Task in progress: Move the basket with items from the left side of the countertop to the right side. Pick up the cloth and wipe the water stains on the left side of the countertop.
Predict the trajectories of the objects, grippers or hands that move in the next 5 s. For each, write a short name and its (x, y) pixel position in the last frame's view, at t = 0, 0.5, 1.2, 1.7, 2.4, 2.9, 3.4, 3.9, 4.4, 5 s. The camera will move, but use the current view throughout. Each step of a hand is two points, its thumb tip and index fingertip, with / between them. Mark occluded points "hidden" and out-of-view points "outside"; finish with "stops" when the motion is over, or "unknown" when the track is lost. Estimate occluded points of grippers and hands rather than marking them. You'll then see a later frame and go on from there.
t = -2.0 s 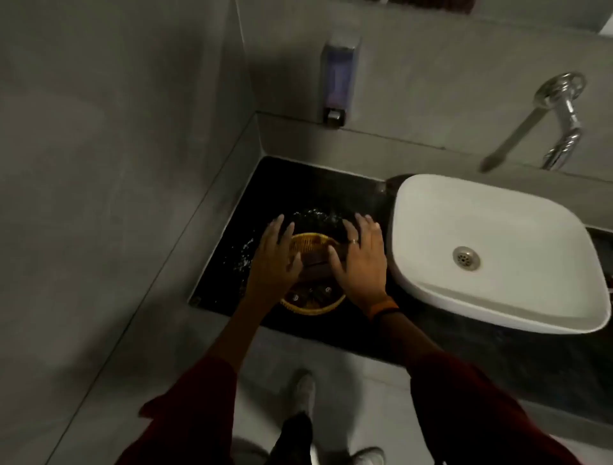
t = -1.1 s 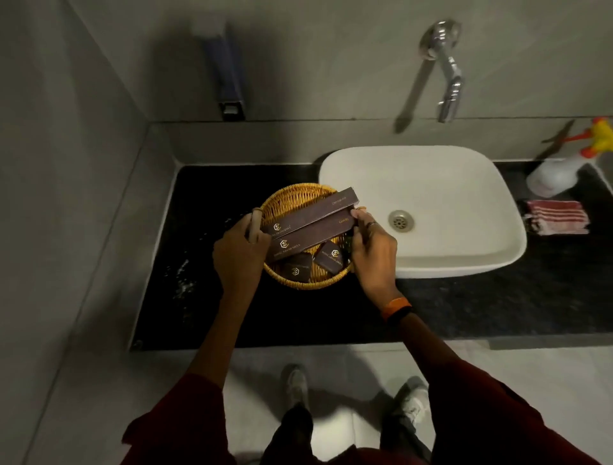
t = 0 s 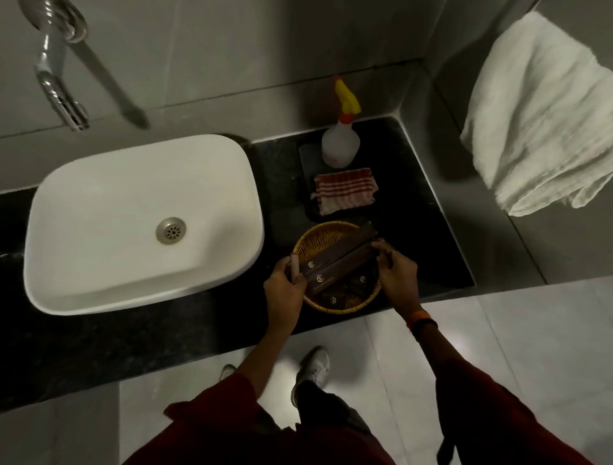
red and white striped cloth: (345, 190) (346, 188) (319, 187) (65, 315) (31, 340) (76, 310) (34, 255) (10, 259) outside outside
left hand: (301, 275)/(294, 260) (325, 193)/(319, 181) (296, 184)/(289, 176) (1, 311)/outside outside outside outside outside outside outside
right hand: (380, 259)/(372, 246) (367, 183)/(370, 177) (344, 166)/(337, 171) (47, 289)/(59, 287) (19, 343)/(37, 319) (29, 316)/(53, 288) outside/(0, 239) (22, 338)/(41, 304) (23, 341)/(37, 305) outside/(18, 319)

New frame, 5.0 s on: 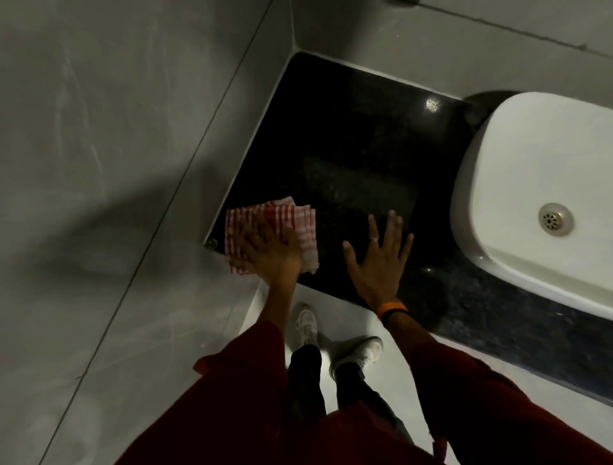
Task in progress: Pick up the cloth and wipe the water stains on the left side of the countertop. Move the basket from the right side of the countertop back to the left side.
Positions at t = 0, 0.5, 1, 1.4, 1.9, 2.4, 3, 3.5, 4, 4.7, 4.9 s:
round wicker basket with brown boxes: outside outside outside outside outside outside outside outside outside (451, 322) (383, 276)
red and white striped cloth: (272, 237) (301, 245) (363, 273) (375, 230) (381, 206) (379, 144) stops
left hand: (289, 229)/(258, 219) (251, 198)/(245, 190) (297, 195)/(297, 188) (317, 192)/(313, 181) (325, 198)/(319, 173) (326, 198)/(319, 171) (423, 303)/(423, 268) outside outside (435, 312)/(447, 321) (353, 261)/(357, 272)
right hand: (347, 243)/(373, 218) (275, 276)/(267, 250) (357, 284)/(358, 285) (401, 213)/(413, 192) (354, 216)/(364, 188) (352, 152)/(363, 128) (447, 329)/(479, 307) outside outside (540, 351)/(533, 338) (453, 293)/(448, 288)

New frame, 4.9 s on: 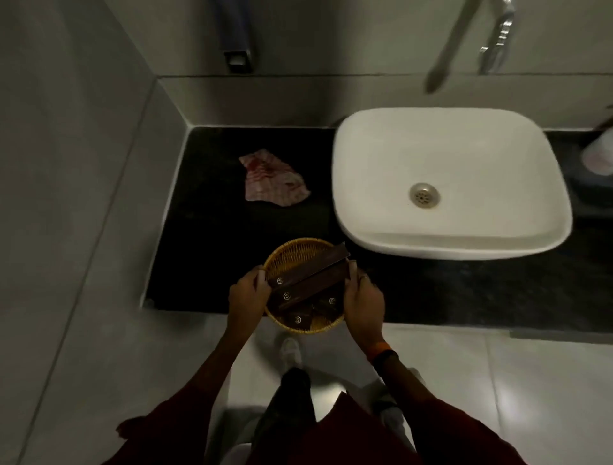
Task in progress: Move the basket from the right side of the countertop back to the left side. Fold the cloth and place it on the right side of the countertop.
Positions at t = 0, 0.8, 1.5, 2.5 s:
round wicker basket with brown boxes: (306, 285) (268, 266) stops
red and white striped cloth: (273, 179) (268, 179) (329, 144) (611, 208)
left hand: (263, 278)/(269, 286) (247, 170)/(238, 169) (301, 121)/(298, 99) (609, 188)/(606, 177)
right hand: (351, 278)/(351, 276) (274, 174)/(290, 158) (361, 115)/(366, 100) outside

